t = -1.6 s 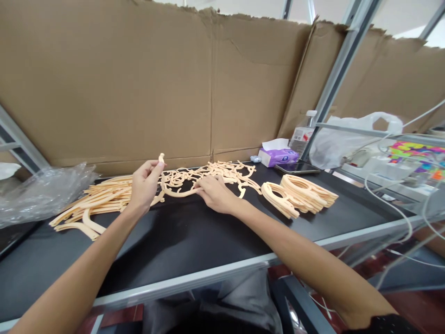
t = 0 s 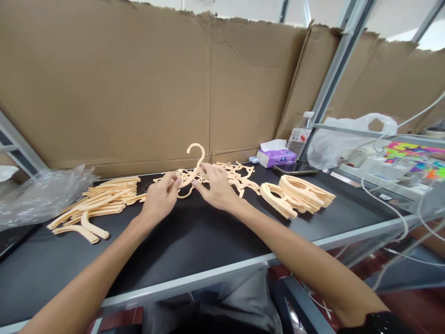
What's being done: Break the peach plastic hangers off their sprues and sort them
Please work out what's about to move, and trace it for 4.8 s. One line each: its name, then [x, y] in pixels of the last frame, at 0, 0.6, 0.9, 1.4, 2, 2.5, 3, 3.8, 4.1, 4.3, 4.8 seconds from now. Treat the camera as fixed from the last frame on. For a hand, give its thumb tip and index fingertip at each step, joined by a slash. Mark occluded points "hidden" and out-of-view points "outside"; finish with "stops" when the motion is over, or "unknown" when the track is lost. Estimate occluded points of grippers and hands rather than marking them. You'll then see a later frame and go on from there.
peach folding hanger: [197, 171] [202, 171] [206, 174] [204, 179] stops
left hand: [179, 180]/[178, 182] [166, 190]/[165, 196] [169, 198]/[168, 205] [172, 205]/[171, 206] [174, 206]/[173, 211] [179, 204]/[179, 209] [177, 205]/[178, 208] [176, 205]/[177, 207] [176, 206]/[177, 206] [176, 206]/[178, 206] [174, 208]/[177, 210]
right hand: [196, 181]/[196, 164] [195, 173]/[200, 176] [204, 175]/[207, 176] [204, 181]/[208, 181] stops

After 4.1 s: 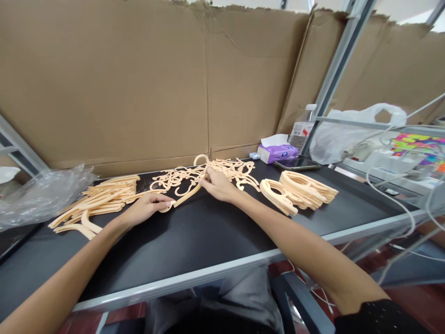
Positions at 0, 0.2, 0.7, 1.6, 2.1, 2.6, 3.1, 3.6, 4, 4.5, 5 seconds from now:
peach folding hanger: [202, 178] [202, 178] [201, 179] [201, 180] [200, 180] [200, 180] [200, 180] [199, 180] [200, 180] [199, 175] [203, 167]
left hand: [174, 204]/[176, 203] [174, 204]/[176, 204] [172, 206]/[175, 208] [171, 208]/[172, 209] [172, 209]/[171, 213] [172, 208]/[170, 212] [170, 205]/[169, 212] [170, 204]/[168, 214] [171, 204]/[170, 213] [168, 203]/[169, 205] [162, 192]/[162, 185]
right hand: [200, 180]/[206, 181] [200, 180]/[206, 181] [200, 180]/[206, 181] [199, 181]/[204, 181] [199, 181]/[205, 182] [199, 181]/[204, 182] [198, 181]/[206, 182] [198, 181]/[205, 183] [198, 181]/[205, 183] [197, 178]/[203, 179] [199, 166]/[204, 169]

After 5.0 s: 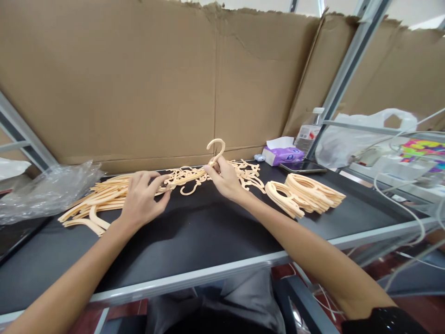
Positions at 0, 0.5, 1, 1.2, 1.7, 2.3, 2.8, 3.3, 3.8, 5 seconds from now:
peach folding hanger: [210, 167] [194, 179] [182, 187] [181, 187] [157, 172] [151, 167] [160, 177] [163, 180] [173, 176] [177, 170]
left hand: [169, 190]/[169, 183] [189, 197]/[195, 196] [182, 187]/[187, 189] [180, 186]/[186, 186] [153, 174]/[157, 172] [145, 172]/[148, 170] [154, 179]/[159, 178] [157, 181]/[152, 177] [146, 178]/[125, 165] [156, 178]/[152, 169]
right hand: [206, 166]/[211, 169] [195, 181]/[192, 177] [189, 190]/[180, 187] [189, 189]/[181, 187] [192, 192]/[195, 196] [196, 177]/[198, 176] [193, 184]/[184, 177] [194, 188]/[185, 184] [200, 183]/[193, 183] [204, 180]/[198, 182]

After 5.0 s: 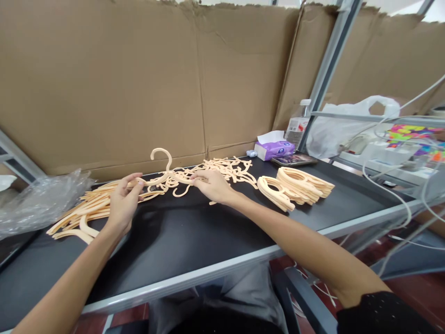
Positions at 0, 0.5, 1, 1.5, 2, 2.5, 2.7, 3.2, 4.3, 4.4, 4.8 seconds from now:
peach folding hanger: [167, 173] [150, 183] [175, 187] [177, 189] [178, 193] [178, 194] [176, 199] [175, 201] [175, 201] [178, 198] [183, 203]
left hand: [146, 182]/[142, 174] [151, 184]/[125, 167] [180, 209]/[166, 177] [178, 207]/[168, 183] [179, 209]/[171, 184] [181, 209]/[173, 185] [175, 197]/[171, 191] [177, 198]/[177, 200] [180, 211]/[176, 185] [180, 211]/[174, 185] [181, 218]/[178, 192]
right hand: [195, 181]/[189, 183] [194, 190]/[187, 190] [189, 198]/[184, 192] [185, 202]/[186, 186] [182, 200]/[189, 205] [184, 198]/[189, 204] [183, 203]/[188, 208] [182, 208]/[188, 212] [183, 201]/[185, 204] [185, 192]/[188, 196] [189, 182]/[190, 183]

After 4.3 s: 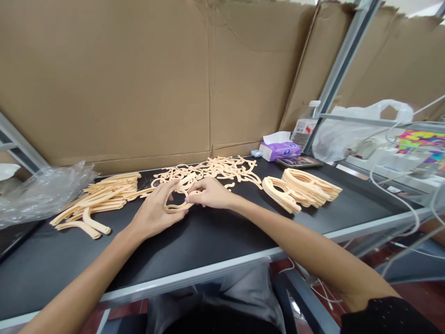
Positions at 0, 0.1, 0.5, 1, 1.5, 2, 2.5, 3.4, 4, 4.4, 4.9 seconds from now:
peach folding hanger: [179, 197] [182, 194] [187, 199] [185, 206] [187, 202] [257, 183] [287, 188] [284, 189] stops
curved peach hanger arm piece: hidden hidden hidden hidden hidden [141, 194] [141, 194] [141, 194] [153, 192] [178, 188] [178, 190]
small notched peach hanger piece: hidden hidden hidden hidden hidden [224, 194] [224, 194] [224, 194] [220, 189] [210, 193] [197, 197]
left hand: [184, 208]/[180, 181] [183, 208]/[179, 181] [184, 215]/[182, 188] [183, 220]/[186, 200] [181, 203]/[182, 186] [181, 196]/[180, 188] [183, 199]/[182, 190] [177, 196]/[177, 189] [168, 200]/[171, 193] [171, 198]/[177, 193] [165, 196]/[169, 196]
right hand: [187, 198]/[189, 200] [189, 188]/[192, 193] [194, 179]/[195, 180] [189, 222]/[186, 201] [193, 215]/[189, 195] [256, 192]/[260, 177] [291, 194]/[302, 188] [248, 197]/[253, 193] [198, 202]/[204, 197] [194, 204]/[195, 191] [193, 203]/[193, 192]

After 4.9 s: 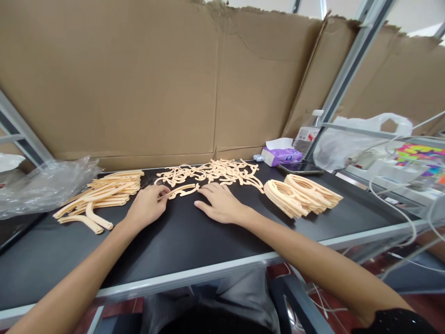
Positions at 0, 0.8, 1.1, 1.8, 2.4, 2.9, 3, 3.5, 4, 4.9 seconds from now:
curved peach hanger arm piece: [181, 189] [180, 192] [180, 192] [180, 192] [181, 190] [182, 189] [181, 189] [181, 197] [178, 200] [175, 207]
peach hanger hook piece: [189, 191] hidden hidden hidden hidden [202, 185] [202, 185] [198, 187] [197, 189] [198, 185]
small notched peach hanger piece: [200, 198] [186, 203] [186, 204] [195, 198] stops
left hand: [167, 195]/[171, 195] [162, 190]/[168, 184] [164, 193]/[174, 180] [169, 194]/[170, 192] [183, 195]/[178, 193] [183, 198]/[181, 190] [179, 198]/[180, 189] [180, 202]/[185, 196] [187, 203]/[191, 201] [190, 211]/[193, 214]
right hand: [196, 203]/[196, 193] [194, 206]/[195, 200] [194, 206]/[195, 201] [199, 196]/[200, 194] [194, 197]/[195, 193] [203, 184]/[206, 193] [205, 184]/[208, 193] [202, 191]/[206, 202] stops

